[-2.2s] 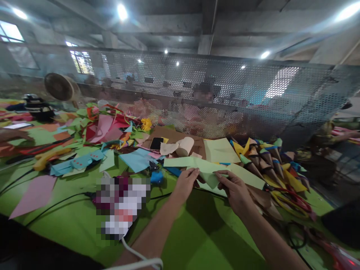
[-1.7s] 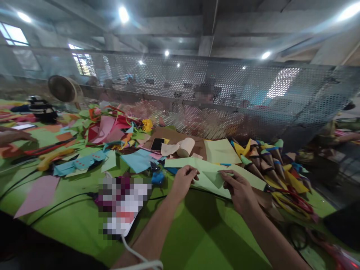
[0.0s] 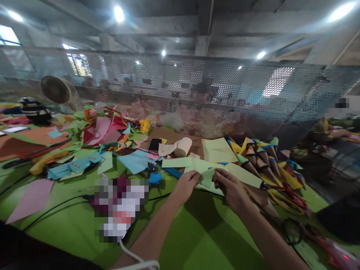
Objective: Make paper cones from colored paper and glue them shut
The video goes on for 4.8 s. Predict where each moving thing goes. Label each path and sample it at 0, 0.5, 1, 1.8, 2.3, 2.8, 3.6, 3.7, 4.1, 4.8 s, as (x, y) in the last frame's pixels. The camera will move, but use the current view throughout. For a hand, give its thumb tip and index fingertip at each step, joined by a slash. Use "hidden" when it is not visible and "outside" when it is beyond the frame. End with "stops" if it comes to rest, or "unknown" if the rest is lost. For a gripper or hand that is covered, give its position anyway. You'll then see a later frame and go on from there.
left hand: (203, 173)/(198, 183) (201, 174)/(197, 184) (202, 175)/(199, 183) (200, 173)/(200, 180) (208, 182)/(205, 188) (203, 178)/(202, 187) (198, 173)/(198, 178) (198, 174)/(197, 179) (203, 179)/(205, 183) (203, 174)/(201, 183)
right hand: (214, 173)/(211, 174) (215, 172)/(217, 180) (205, 181)/(211, 187) (202, 182)/(207, 187) (212, 174)/(216, 177) (213, 173)/(214, 174) (215, 173)/(216, 173) (214, 173)/(216, 173) (209, 176)/(210, 176) (213, 173)/(209, 172)

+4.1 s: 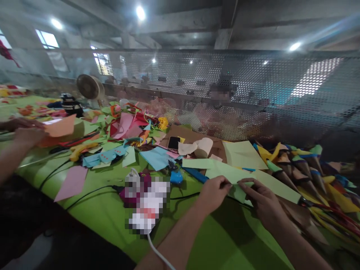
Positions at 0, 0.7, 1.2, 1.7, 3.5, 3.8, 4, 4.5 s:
small folded light green paper piece: (237, 191) (238, 187) (243, 190) (249, 193) (255, 179) (244, 176) (236, 174) (232, 178)
left hand: (231, 186)/(232, 189) (232, 180)/(228, 189) (231, 185)/(229, 193) (235, 188)/(231, 196) (228, 183)/(229, 188) (279, 231)/(266, 230) (251, 196)/(246, 188) (224, 175)/(226, 184)
right hand: (239, 183)/(239, 182) (247, 181)/(239, 179) (243, 182)/(244, 188) (251, 177)/(249, 188) (256, 178)/(257, 180) unknown

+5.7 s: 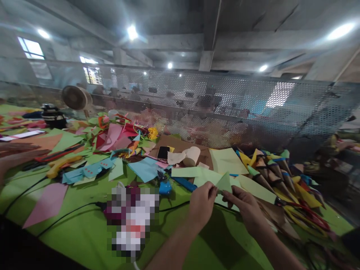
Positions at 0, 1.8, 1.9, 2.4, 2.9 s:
small folded light green paper piece: (223, 184) (179, 195) (179, 195) (179, 195) (181, 199)
large light green paper sheet: (214, 178) (211, 184) (214, 181) (229, 190) (223, 264)
left hand: (216, 187)/(213, 196) (253, 228)/(245, 229) (240, 209)/(236, 213) (209, 184)/(212, 180) outside
right hand: (223, 191)/(223, 197) (222, 192)/(220, 189) (228, 186)/(226, 186) (255, 207)/(240, 196) (187, 207)/(185, 195)

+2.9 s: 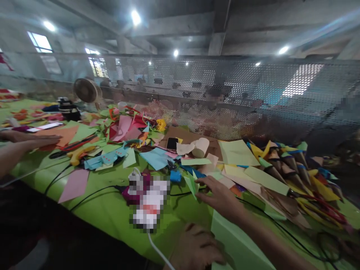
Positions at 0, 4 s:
small folded light green paper piece: (192, 185) (225, 178)
right hand: (198, 193)/(195, 183) (224, 246)/(209, 225)

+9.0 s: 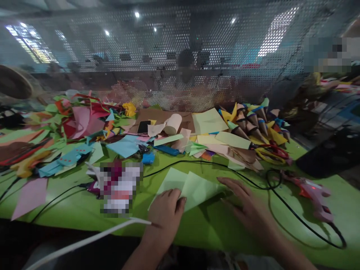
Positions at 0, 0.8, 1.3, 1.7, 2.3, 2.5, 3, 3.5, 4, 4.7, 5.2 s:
left hand: (180, 198)/(180, 205) (179, 199)/(182, 188) (180, 198)/(183, 181) (180, 198)/(185, 185) (181, 199)/(185, 184) (181, 199)/(185, 184) (180, 197)/(185, 184) (188, 200)/(198, 193) (201, 232)/(203, 199) (192, 237)/(199, 203) (174, 242)/(179, 212)
right hand: (224, 197)/(217, 182) (225, 221)/(207, 201) (221, 221)/(206, 199) (219, 222)/(206, 199) (219, 221)/(206, 197) (219, 221)/(206, 196) (220, 220)/(207, 197) (217, 222)/(205, 197) (217, 231)/(203, 201) (222, 221)/(213, 196) (223, 222)/(216, 196)

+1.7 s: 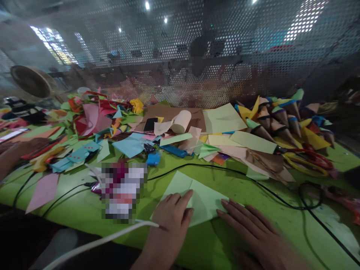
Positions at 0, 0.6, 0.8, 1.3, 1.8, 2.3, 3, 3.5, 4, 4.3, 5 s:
large light green paper sheet: (194, 199) (195, 199) (196, 199) (196, 198) (188, 196) (190, 199) (189, 200) (190, 202) (201, 213) (200, 212) (207, 217)
left hand: (187, 208)/(192, 192) (187, 209)/(193, 192) (188, 209)/(193, 192) (187, 207)/(193, 191) (196, 212)/(207, 204) (211, 254)/(214, 214) (199, 257)/(209, 218) (177, 261)/(185, 226) (172, 241)/(182, 211) (172, 239)/(178, 208) (192, 248)/(193, 213)
right hand: (234, 244)/(218, 214) (234, 243)/(218, 213) (234, 242)/(218, 212) (234, 242)/(219, 214) (231, 244)/(217, 213) (230, 255)/(215, 218) (238, 243)/(227, 212) (239, 245)/(231, 213) unknown

